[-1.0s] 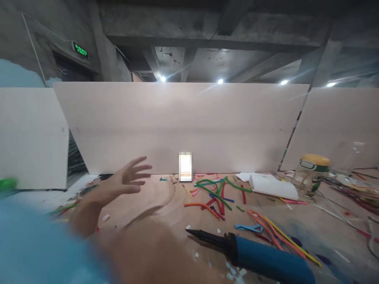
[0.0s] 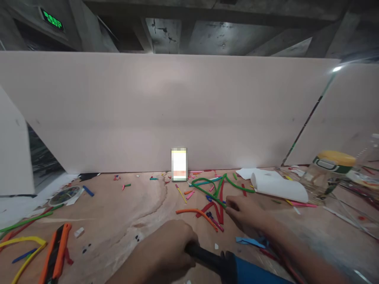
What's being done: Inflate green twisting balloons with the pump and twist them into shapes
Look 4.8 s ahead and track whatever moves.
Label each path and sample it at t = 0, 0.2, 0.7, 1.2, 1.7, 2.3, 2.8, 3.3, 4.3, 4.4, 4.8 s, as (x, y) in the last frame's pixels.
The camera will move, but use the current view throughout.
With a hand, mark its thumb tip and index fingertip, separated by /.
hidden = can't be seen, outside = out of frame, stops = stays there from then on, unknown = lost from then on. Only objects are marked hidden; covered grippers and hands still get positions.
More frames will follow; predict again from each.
blue and black hand pump: outside (232, 278) hidden hidden hidden hidden hidden hidden hidden hidden hidden
green twisting balloon: (206, 187) (206, 187) (212, 179) (223, 166) (205, 167) (186, 196) (186, 187) (209, 220) (207, 265) (212, 262) (207, 264)
right hand: (228, 209)/(231, 213) (229, 205)/(233, 210) (224, 166)/(226, 169) (250, 144)/(246, 147) (257, 143)/(260, 146) (197, 184)/(194, 192) (185, 221)/(184, 225) (207, 181)/(204, 188) (219, 180)/(222, 197) (217, 182)/(218, 199) (212, 188)/(212, 201)

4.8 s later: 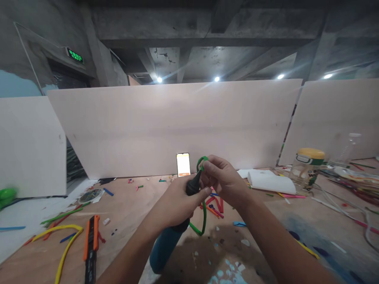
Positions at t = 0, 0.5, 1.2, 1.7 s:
right hand: (203, 162)/(204, 172) (202, 164)/(204, 174) (199, 169)/(199, 173) (197, 173)/(197, 176)

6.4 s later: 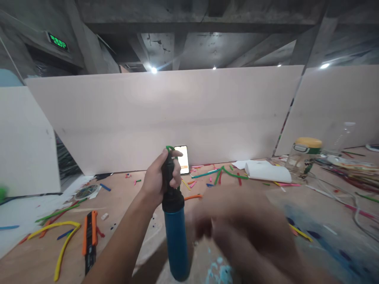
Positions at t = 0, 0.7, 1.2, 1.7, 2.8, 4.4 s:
blue and black hand pump: (175, 225) (180, 235) (176, 237) (174, 230) (167, 239) hidden
green twisting balloon: (171, 149) (194, 177) (193, 181) (189, 191) (157, 174) (140, 186)
left hand: (169, 149)/(182, 155) (179, 157)/(194, 162) (178, 157)/(182, 168) (177, 154)/(181, 164) (146, 168)/(148, 169) (127, 140)/(120, 141)

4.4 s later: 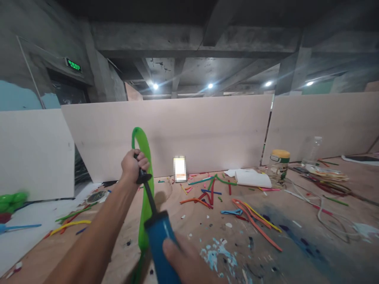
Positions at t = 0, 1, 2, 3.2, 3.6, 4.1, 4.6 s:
blue and black hand pump: (159, 235) (166, 234) (178, 226) (236, 186) stops
green twisting balloon: (149, 185) (201, 154) hidden (228, 129) (234, 144) (236, 147) (238, 147)
left hand: (141, 153)/(137, 154) (148, 168)/(144, 170) unknown
right hand: (161, 238)/(157, 248) (171, 231)/(166, 250) (179, 239)/(176, 220) (175, 181)/(175, 181) stops

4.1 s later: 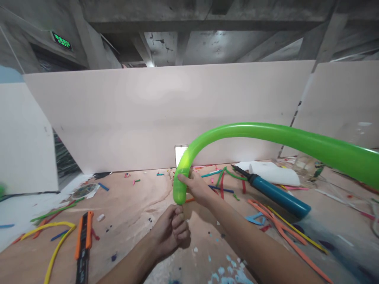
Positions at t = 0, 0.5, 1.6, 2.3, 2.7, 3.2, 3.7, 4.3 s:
green twisting balloon: (269, 132) (271, 133) (270, 141) (269, 171) (212, 87) (180, 100) (148, 125) (142, 131)
left hand: (182, 207)/(176, 215) (183, 207)/(177, 216) (183, 207)/(179, 213) (180, 200)/(177, 207) (174, 165)/(171, 170) (174, 172)/(172, 175) unknown
right hand: (177, 175)/(178, 175) (178, 176)/(177, 177) (178, 177)/(179, 177) (177, 186)/(179, 188) (179, 209)/(182, 212) (181, 212)/(187, 215) (177, 212)/(184, 213) (176, 209)/(182, 212)

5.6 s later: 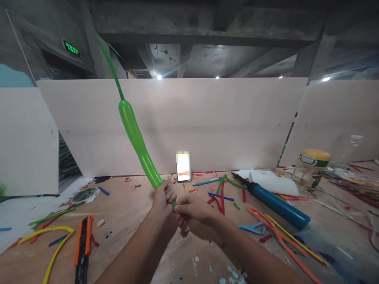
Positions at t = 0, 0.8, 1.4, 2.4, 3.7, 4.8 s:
blue and black hand pump: (274, 202) (274, 202) (274, 202) (274, 202) (235, 214) (236, 228)
green twisting balloon: (139, 144) (147, 183) (158, 190) (155, 198) (148, 195) (149, 197)
left hand: (172, 177)/(164, 190) (171, 178)/(164, 190) (187, 185)/(188, 188) (188, 184)/(189, 188) (174, 178)/(176, 183) (176, 179)/(176, 184)
right hand: (172, 210)/(179, 217) (172, 210)/(178, 219) (181, 191)/(183, 199) (187, 189)/(190, 197) (213, 200)/(203, 185) (209, 216)/(201, 209)

